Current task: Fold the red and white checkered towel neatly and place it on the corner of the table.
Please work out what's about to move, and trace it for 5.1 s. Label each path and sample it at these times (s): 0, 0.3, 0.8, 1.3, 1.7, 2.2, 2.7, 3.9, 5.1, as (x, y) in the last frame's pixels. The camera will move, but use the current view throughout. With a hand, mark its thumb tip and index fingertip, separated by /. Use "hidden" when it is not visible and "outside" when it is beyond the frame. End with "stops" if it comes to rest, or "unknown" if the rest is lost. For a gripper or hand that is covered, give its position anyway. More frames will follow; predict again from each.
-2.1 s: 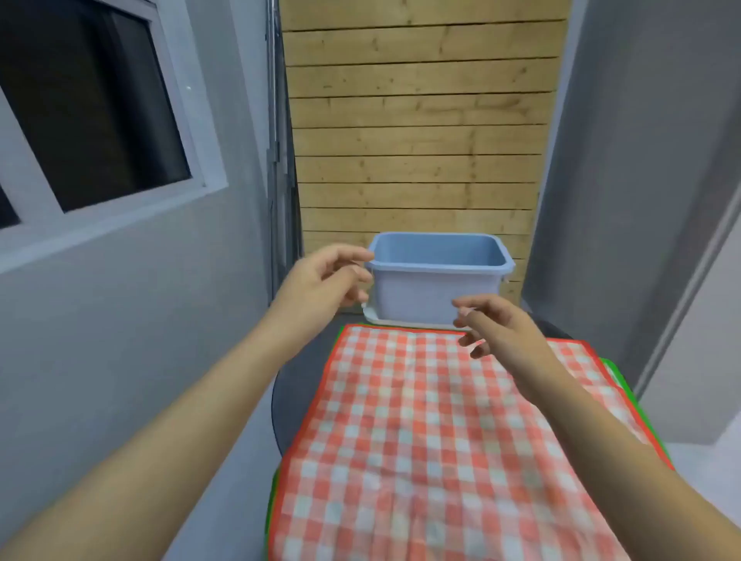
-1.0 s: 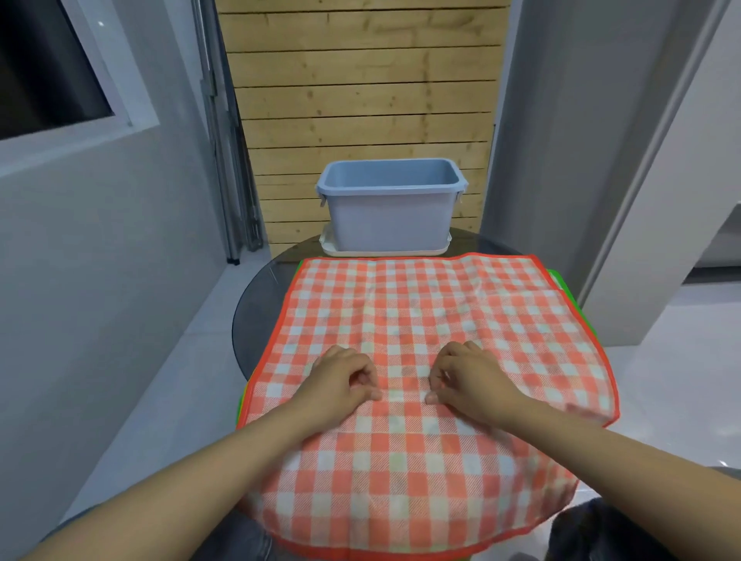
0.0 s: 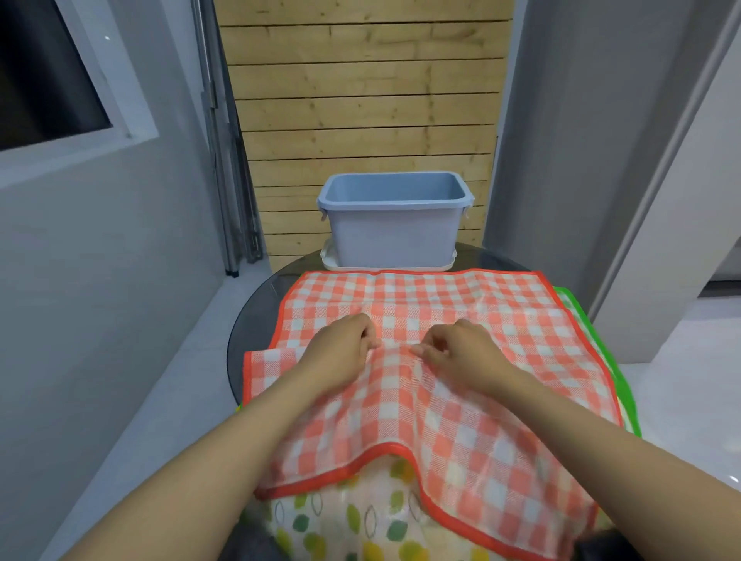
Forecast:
red and white checkered towel: (423, 370) (421, 374) (431, 371) (438, 372) (461, 364) (441, 363) (436, 391) (424, 352) (433, 338)
left hand: (372, 333)/(372, 343) (390, 330)/(387, 327) (387, 461)/(411, 385) (369, 403)/(383, 384) (376, 367)/(385, 359) (380, 379)/(372, 401) (395, 384)/(380, 394) (412, 330)/(409, 316) (458, 360)/(434, 329)
right hand: (411, 340)/(424, 351) (418, 338)/(436, 356) (424, 327)/(444, 349) (417, 330)/(416, 322) (385, 444)/(395, 357) (479, 399)/(467, 399) (475, 388)/(485, 400) (439, 321)/(439, 320) (563, 289)/(569, 308)

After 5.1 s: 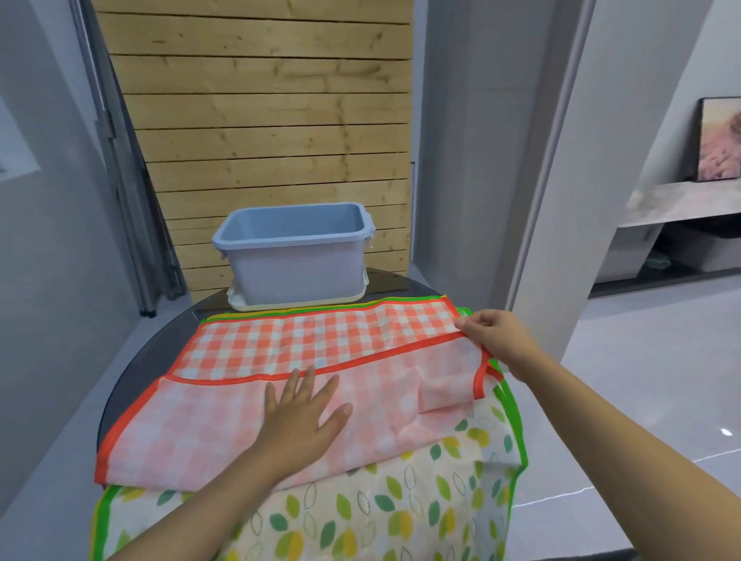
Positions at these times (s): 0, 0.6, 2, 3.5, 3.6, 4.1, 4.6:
red and white checkered towel: (330, 382) (322, 385) (330, 396) (324, 403) (323, 400) (327, 395) (326, 401)
left hand: (350, 406)/(339, 369) (358, 404)/(339, 370) (363, 419)/(339, 371) (233, 432)/(234, 383) (242, 417)/(235, 381) (236, 375)/(235, 389) (255, 367)/(256, 355)
right hand: (452, 318)/(459, 336) (461, 361)/(451, 373) (499, 383)/(512, 383) (353, 406)/(366, 371) (356, 396)/(363, 365) (360, 364)/(364, 369) (357, 370)/(359, 369)

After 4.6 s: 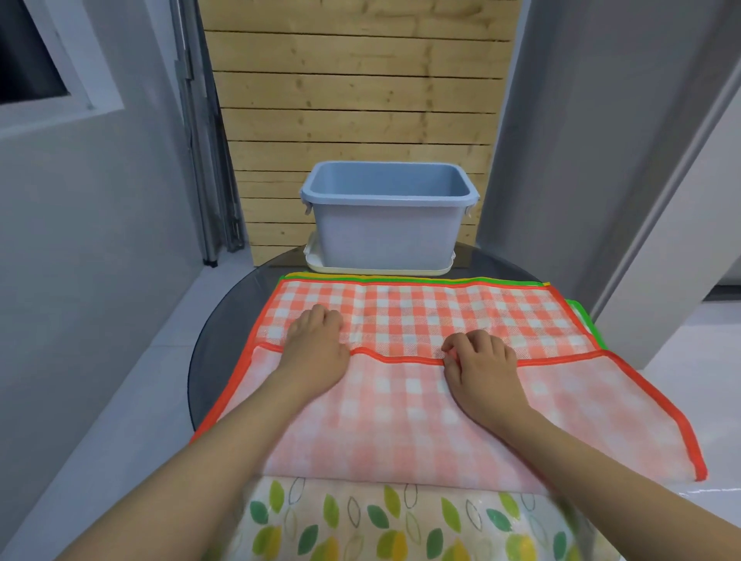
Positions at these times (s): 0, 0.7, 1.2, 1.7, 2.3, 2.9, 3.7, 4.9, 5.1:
red and white checkered towel: (415, 382) (413, 377) (419, 368) (442, 412) (448, 417) (444, 422) (469, 421) (460, 420) (461, 418)
left hand: (341, 334)/(340, 321) (387, 273)/(382, 278) (403, 278)/(393, 288) (416, 352)/(399, 360) (406, 464)/(399, 476) (344, 405)/(317, 352) (362, 420)/(345, 363) (285, 381)/(266, 348) (280, 379)/(249, 355)
right hand: (453, 353)/(451, 352) (443, 354)/(448, 351) (440, 352)/(449, 324) (468, 349)/(477, 316) (461, 478)/(446, 445) (456, 491)/(434, 477) (382, 418)/(374, 373) (364, 402)/(363, 370) (336, 425)/(350, 358)

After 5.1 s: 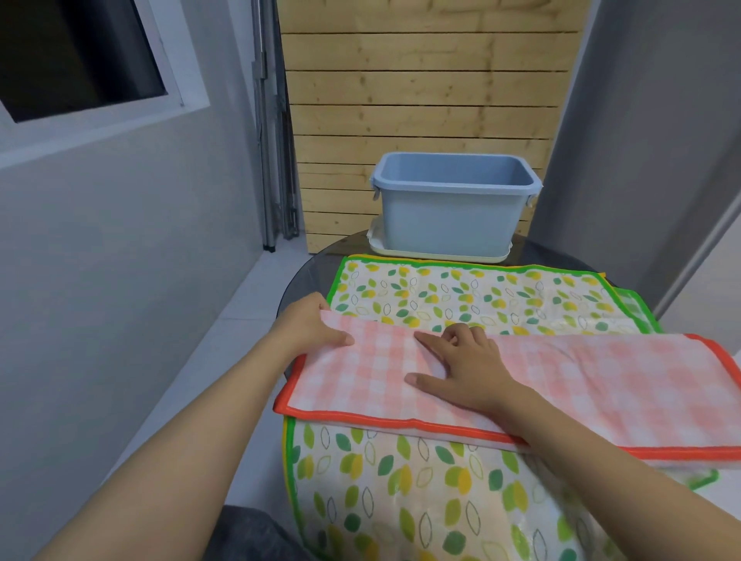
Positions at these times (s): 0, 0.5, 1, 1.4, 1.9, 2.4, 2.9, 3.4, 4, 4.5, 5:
red and white checkered towel: (519, 384) (504, 387) (567, 387) (583, 402) (569, 389) (507, 366) (462, 366) (467, 363) (470, 360) (467, 358) (470, 352)
left hand: (353, 339)/(328, 317) (348, 318)/(335, 315) (415, 254)/(415, 278) (518, 306)/(493, 305) (501, 334)/(504, 328) (460, 330)/(447, 333) (428, 358)/(424, 317) (439, 378)/(433, 338) (429, 321)/(424, 315) (430, 300)/(423, 306) (436, 287)/(424, 294)
right hand: (408, 376)/(415, 327) (402, 414)/(413, 327) (450, 350)/(452, 322) (555, 313)/(526, 334) (535, 391)/(537, 344) (532, 359)/(520, 319) (477, 355)/(471, 349) (488, 344)/(509, 316) (504, 339)/(518, 319) (520, 327)/(508, 328) (525, 303)/(529, 306)

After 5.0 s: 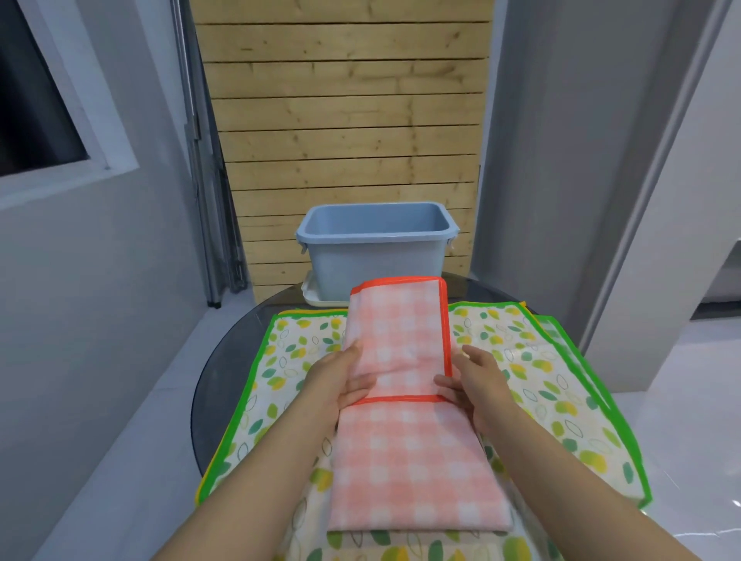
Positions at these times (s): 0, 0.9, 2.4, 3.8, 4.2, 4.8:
red and white checkered towel: (405, 405) (422, 446) (416, 464) (274, 384) (244, 372) (269, 357)
left hand: (364, 339)/(356, 346) (356, 342)/(378, 367) (407, 458)/(373, 398) (244, 376)/(245, 365) (216, 370)/(218, 359) (240, 352)/(239, 341)
right hand: (452, 346)/(459, 348) (456, 357)/(441, 365) (433, 491)/(437, 399) (321, 420)/(353, 360) (349, 428)/(371, 364) (417, 435)/(426, 374)

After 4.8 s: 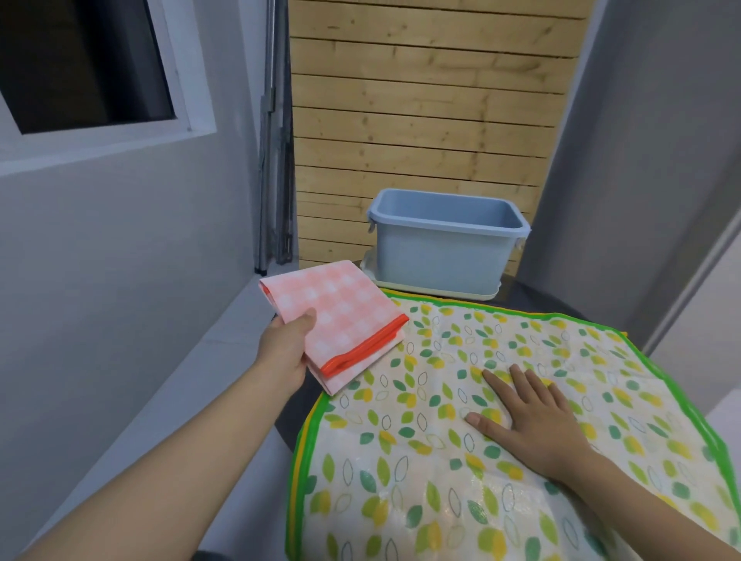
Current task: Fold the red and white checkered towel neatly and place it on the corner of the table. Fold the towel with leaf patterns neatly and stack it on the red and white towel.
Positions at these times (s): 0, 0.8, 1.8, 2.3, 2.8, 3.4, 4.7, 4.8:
red and white checkered towel: (338, 322) (328, 317) (320, 299) (323, 293) (322, 303) stops
leaf-patterned towel with green trim: (480, 422) (480, 422) (480, 422) (480, 422) (516, 444) (532, 516) outside outside
left hand: (314, 312)/(313, 303) (315, 336)/(344, 307) (358, 333)/(347, 301) (366, 324)/(350, 300) (363, 382)/(356, 364) (343, 435)/(312, 398) (357, 460)/(340, 368) (342, 424)/(332, 353)
right hand: (476, 417)/(482, 364) (418, 376)/(427, 344) (410, 373)/(418, 340) (412, 373)/(417, 344) (507, 406)/(499, 429) (626, 473)/(665, 449) outside outside

